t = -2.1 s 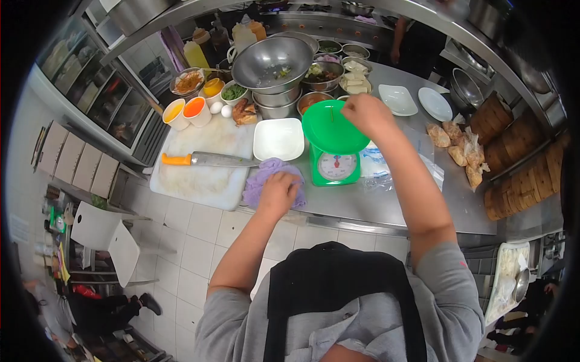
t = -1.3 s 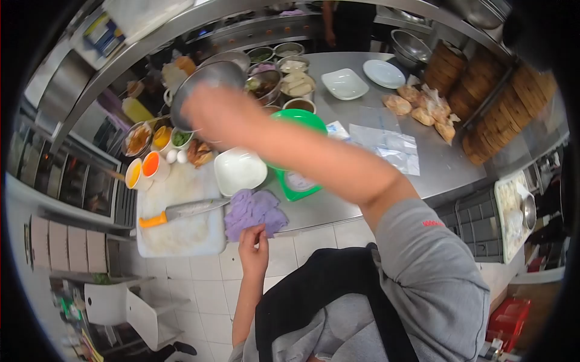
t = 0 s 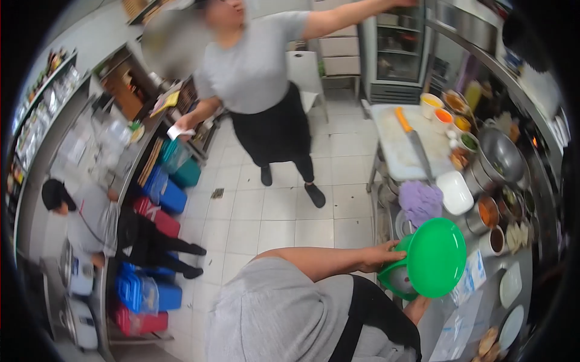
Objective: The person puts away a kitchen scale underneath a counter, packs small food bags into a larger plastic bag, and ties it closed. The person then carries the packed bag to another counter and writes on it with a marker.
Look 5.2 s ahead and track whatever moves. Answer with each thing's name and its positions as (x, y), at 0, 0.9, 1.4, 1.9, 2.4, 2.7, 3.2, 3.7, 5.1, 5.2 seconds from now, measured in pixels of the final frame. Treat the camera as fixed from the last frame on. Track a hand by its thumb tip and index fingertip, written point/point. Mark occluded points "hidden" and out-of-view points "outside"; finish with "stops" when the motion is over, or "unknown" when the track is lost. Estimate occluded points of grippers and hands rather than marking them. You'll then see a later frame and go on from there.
green kitchen scale: (426, 261) (193, 190) (161, 153) (171, 132) (197, 102) (200, 97) (209, 103) (221, 112) (232, 106) (233, 106)
left hand: (404, 250)/(407, 242) (174, 195)/(187, 195) (157, 157)/(164, 157) (169, 135)/(173, 135) (195, 107)/(199, 107) (197, 99)/(201, 99) (202, 101)/(206, 106) (214, 113)/(217, 116) (214, 123)/(215, 123) (215, 124)/(216, 125)
right hand: (427, 285)/(425, 278) (196, 185)/(200, 189) (169, 146)/(171, 145) (181, 129)/(181, 128) (200, 100)/(206, 101) (205, 91)/(211, 98) (209, 97)/(209, 104) (220, 107)/(219, 112) (232, 103)/(233, 105) (232, 103)/(234, 106)

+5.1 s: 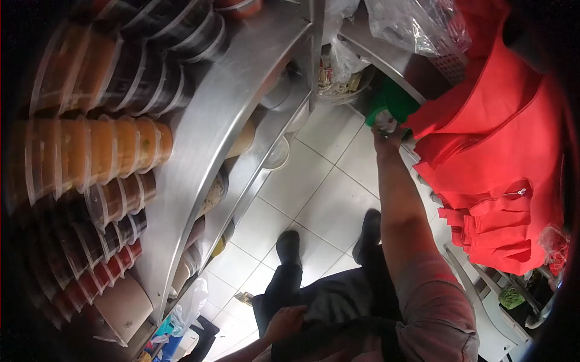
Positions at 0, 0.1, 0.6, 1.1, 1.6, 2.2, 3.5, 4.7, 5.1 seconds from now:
left hand: (303, 313)/(305, 305) (303, 318)/(306, 309) (297, 336)/(290, 326) outside outside outside outside outside outside
right hand: (403, 117)/(397, 113) (402, 117)/(397, 114) (325, 347)/(318, 331) outside outside outside outside outside outside

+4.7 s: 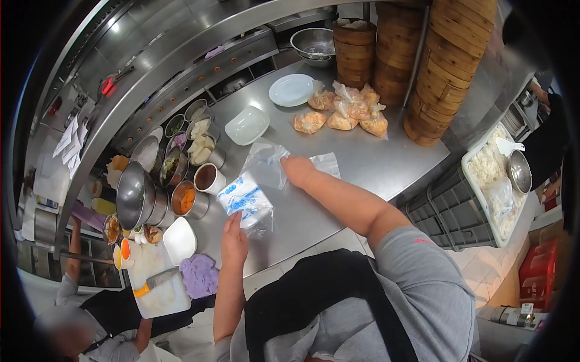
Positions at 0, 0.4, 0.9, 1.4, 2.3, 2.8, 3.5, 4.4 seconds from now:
blue-and-white packet of plastic bags: (246, 201) (249, 202) (250, 201) (255, 204) (288, 303) (283, 293) (292, 267) (291, 282)
loose clear plastic bags: (288, 166) (250, 167) hidden hidden hidden hidden hidden hidden
small bag of orange food: (353, 109) (353, 109) (353, 109) (353, 109) (353, 109) (353, 109) (349, 97) (371, 117)
left hand: (239, 228)/(240, 211) (238, 217)/(234, 195) (263, 232)/(267, 203) (264, 226)/(267, 195) (283, 305)/(278, 298) (284, 276)/(283, 269) (291, 280)/(290, 282) (272, 288)/(273, 288)
right hand: (290, 167)/(287, 162) (261, 160)/(251, 149) (249, 223)/(247, 218) (253, 226)/(248, 223) (306, 292)/(304, 293) (286, 297)/(284, 296) (352, 101)/(350, 95) (379, 120)/(372, 103)

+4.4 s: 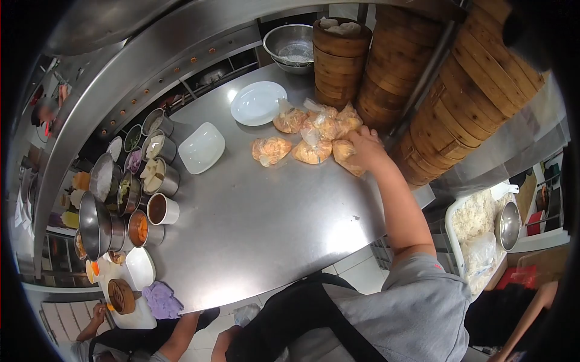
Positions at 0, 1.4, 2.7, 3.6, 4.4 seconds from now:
blue-and-white packet of plastic bags: (246, 316) (243, 323) outside outside outside
small bag of orange food: (346, 152) (353, 179) hidden hidden hidden
left hand: (226, 322)/(228, 320) (243, 340)/(243, 336) outside outside outside
right hand: (355, 159)/(350, 135) (362, 128)/(353, 115) outside outside outside

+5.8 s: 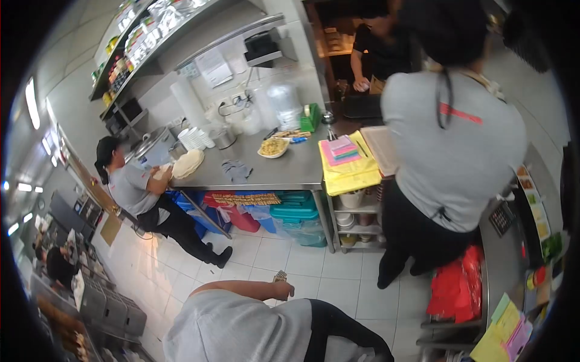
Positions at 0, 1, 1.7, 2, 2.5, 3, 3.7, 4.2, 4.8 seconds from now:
large clear plastic bag: hidden (265, 92) (270, 87) (254, 89) (220, 133) (185, 195) (134, 308) (111, 324) (82, 337)
left hand: (286, 298)/(290, 294) (215, 227)/(213, 232) (221, 194)/(219, 199) (225, 180)/(225, 183) (207, 133)/(223, 132) (183, 199)/(173, 194) (133, 320)/(132, 321) (118, 334)/(116, 337) (87, 350)/(85, 348)
right hand: (425, 318)/(427, 321) (284, 99)/(286, 97) (275, 70)/(274, 70) (251, 80)/(250, 79) (224, 154)/(224, 154) (171, 183)/(175, 193) (130, 297)/(129, 298) (102, 315)/(102, 318) (76, 327)/(76, 327)

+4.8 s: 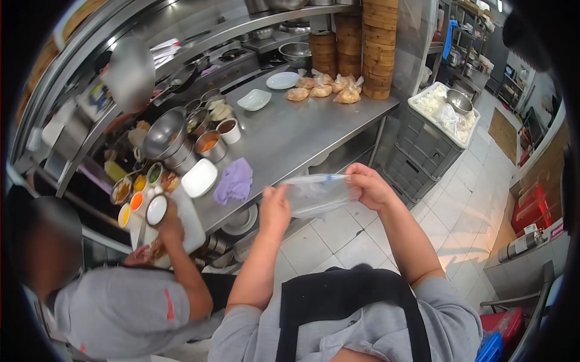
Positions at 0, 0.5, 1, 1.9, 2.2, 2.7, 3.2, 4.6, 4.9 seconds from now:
large clear plastic bag: (318, 194) (310, 102) (308, 97) (298, 104) (305, 105) (316, 96) (313, 104) (311, 98) (308, 102)
small bag of orange food: (347, 96) (343, 94) (332, 76) (299, 123) (301, 112) (316, 111) (316, 115) hidden hidden
small bag of orange food: (345, 82) (344, 71) (334, 51) hidden hidden (323, 80) (316, 82) hidden hidden
pair of small bags of orange food: hidden hidden hidden (342, 82) (342, 82) (342, 82) (329, 70) (301, 130) (305, 121)
left hand: (281, 197)/(287, 184) (293, 119)/(283, 113) (296, 113)/(285, 104) (291, 118)/(290, 117) (295, 124)/(283, 112) (304, 120)/(290, 107) (305, 124)/(289, 114) (298, 126)/(286, 106) (303, 122)/(287, 110)
right hand: (351, 174)/(352, 172) (349, 93)/(340, 83) (337, 68)/(336, 59) (301, 114)/(298, 115) (310, 106)/(304, 104) (323, 85)/(320, 85) (333, 67)/(332, 65) (306, 120)/(306, 121) (344, 85)/(339, 81)

